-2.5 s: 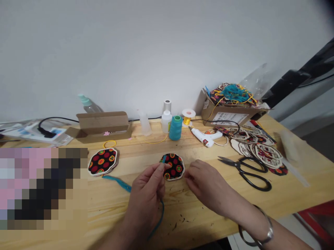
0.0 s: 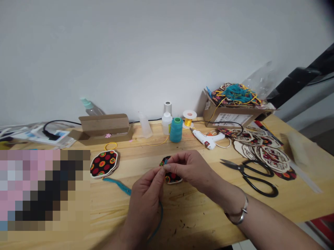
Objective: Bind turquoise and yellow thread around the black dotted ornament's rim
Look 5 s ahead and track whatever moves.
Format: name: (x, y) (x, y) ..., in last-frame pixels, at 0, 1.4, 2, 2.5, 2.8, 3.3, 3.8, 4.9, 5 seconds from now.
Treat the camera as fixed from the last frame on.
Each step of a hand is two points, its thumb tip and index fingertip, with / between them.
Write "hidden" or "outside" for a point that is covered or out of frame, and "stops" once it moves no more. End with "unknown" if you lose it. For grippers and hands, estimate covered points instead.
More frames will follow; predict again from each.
turquoise thread bundle: (161, 206) (161, 206) (161, 207) (161, 206) (162, 206) (173, 162) (191, 139) (165, 191) (166, 202)
left hand: (167, 171)/(171, 169) (167, 169)/(167, 177) (165, 170)/(168, 173) (166, 170)/(171, 171) (167, 171)/(173, 173) (165, 171)/(170, 179) (160, 172)/(166, 173) (166, 169)/(171, 171) (167, 169)/(171, 172)
right hand: (163, 167)/(166, 169) (161, 172)/(163, 173) (164, 166)/(166, 168) (165, 165)/(163, 166) (166, 171)/(162, 169) (180, 146)/(177, 153) (203, 133)/(204, 138) outside outside

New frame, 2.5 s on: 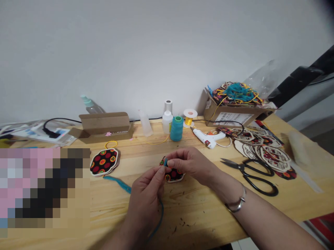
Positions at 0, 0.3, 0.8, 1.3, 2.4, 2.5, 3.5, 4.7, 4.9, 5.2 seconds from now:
turquoise thread bundle: (161, 204) (162, 204) (174, 160) (192, 137) (165, 190) (166, 200) (164, 213) stops
left hand: (167, 169)/(172, 169) (168, 170)/(173, 171) (165, 170)/(170, 177) (160, 170)/(166, 171) (167, 167)/(171, 170) (167, 167)/(171, 170) (169, 172)/(171, 184) (168, 168)/(171, 170) stops
right hand: (166, 163)/(164, 164) (166, 169)/(163, 168) (181, 144)/(178, 151) (204, 131)/(206, 136) outside outside (161, 174)/(160, 180) (219, 155)/(220, 159) (252, 169)/(247, 171) (254, 173)/(246, 167)

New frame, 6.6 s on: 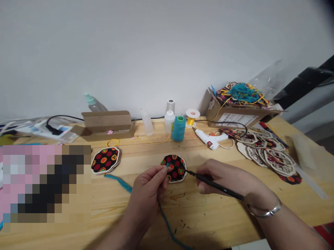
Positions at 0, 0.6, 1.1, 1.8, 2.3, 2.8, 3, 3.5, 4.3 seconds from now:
turquoise thread bundle: (162, 212) (163, 214) (162, 212) (160, 211) (161, 213) (162, 214) (165, 213) (166, 209) (164, 204)
black scissors: (210, 183) (206, 184) (204, 182) (231, 197) (231, 168) (251, 179) stops
left hand: (169, 168)/(172, 169) (173, 172)/(176, 175) (173, 172)/(176, 180) (165, 166)/(168, 170) (154, 161)/(171, 168) (163, 164)/(177, 173) (173, 169)/(180, 172) (172, 169)/(174, 173) (164, 165)/(167, 167)
right hand: (195, 189)/(205, 189) (192, 190)/(197, 190) (191, 189)/(199, 193) (236, 202)/(236, 199) (220, 169)/(216, 160) (172, 172)/(171, 172) (176, 167)/(175, 171) (187, 157)/(184, 160) (191, 162)/(189, 166)

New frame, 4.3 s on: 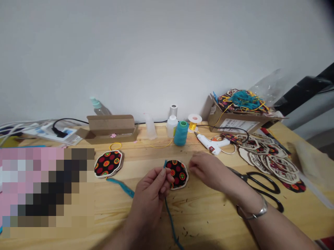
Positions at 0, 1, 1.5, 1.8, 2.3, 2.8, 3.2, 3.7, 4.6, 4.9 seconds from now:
turquoise thread bundle: (168, 209) (166, 209) (165, 207) (164, 205) (166, 208) (168, 209) (168, 208) (167, 206) (164, 203) (166, 205)
left hand: (168, 169)/(171, 172) (166, 169)/(168, 171) (166, 170)/(168, 172) (164, 168)/(166, 170) (167, 170)/(172, 176) (174, 175)/(176, 181) (173, 173)/(174, 179) (169, 171)/(171, 177) (162, 167)/(168, 166) (170, 173)/(173, 176)
right hand: (194, 166)/(192, 171) (189, 155)/(190, 161) (245, 37)/(231, 51) unknown

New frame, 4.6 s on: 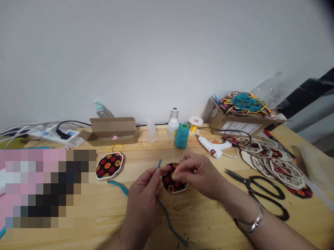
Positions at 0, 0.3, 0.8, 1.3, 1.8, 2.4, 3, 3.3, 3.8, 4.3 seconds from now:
turquoise thread bundle: (164, 208) (166, 210) (166, 210) (167, 211) (167, 209) (168, 202) (180, 170) (172, 196) (170, 197) (172, 209)
left hand: (163, 170)/(168, 169) (171, 176)/(174, 180) (170, 178)/(171, 190) (171, 178)/(171, 191) (173, 178)/(172, 194) (173, 178)/(178, 182) (175, 180)/(187, 196) (177, 179)/(181, 183) (169, 174)/(178, 175) (174, 176)/(179, 179)
right hand: (173, 178)/(173, 179) (170, 179)/(168, 180) (171, 173)/(173, 175) (169, 174)/(173, 175) (171, 178)/(167, 175) (181, 160)/(181, 166) (191, 176)/(193, 184) (187, 242)/(200, 249) outside (196, 249)/outside

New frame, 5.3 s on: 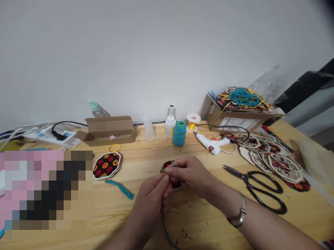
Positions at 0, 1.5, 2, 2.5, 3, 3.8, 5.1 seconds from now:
turquoise thread bundle: (163, 217) (164, 180) (162, 181) (159, 197) (158, 211) (164, 214) (163, 215)
left hand: (171, 175)/(172, 187) (168, 175)/(172, 175) (167, 175)/(171, 175) (166, 173)/(170, 175) (166, 173)/(171, 176) (172, 178)/(179, 177) (172, 176)/(176, 176)
right hand: (165, 169)/(168, 177) (178, 122)/(175, 129) (190, 95)/(182, 101) (228, 72)/(212, 83) (215, 166)/(202, 158) (169, 177)/(171, 175) (191, 160)/(190, 162)

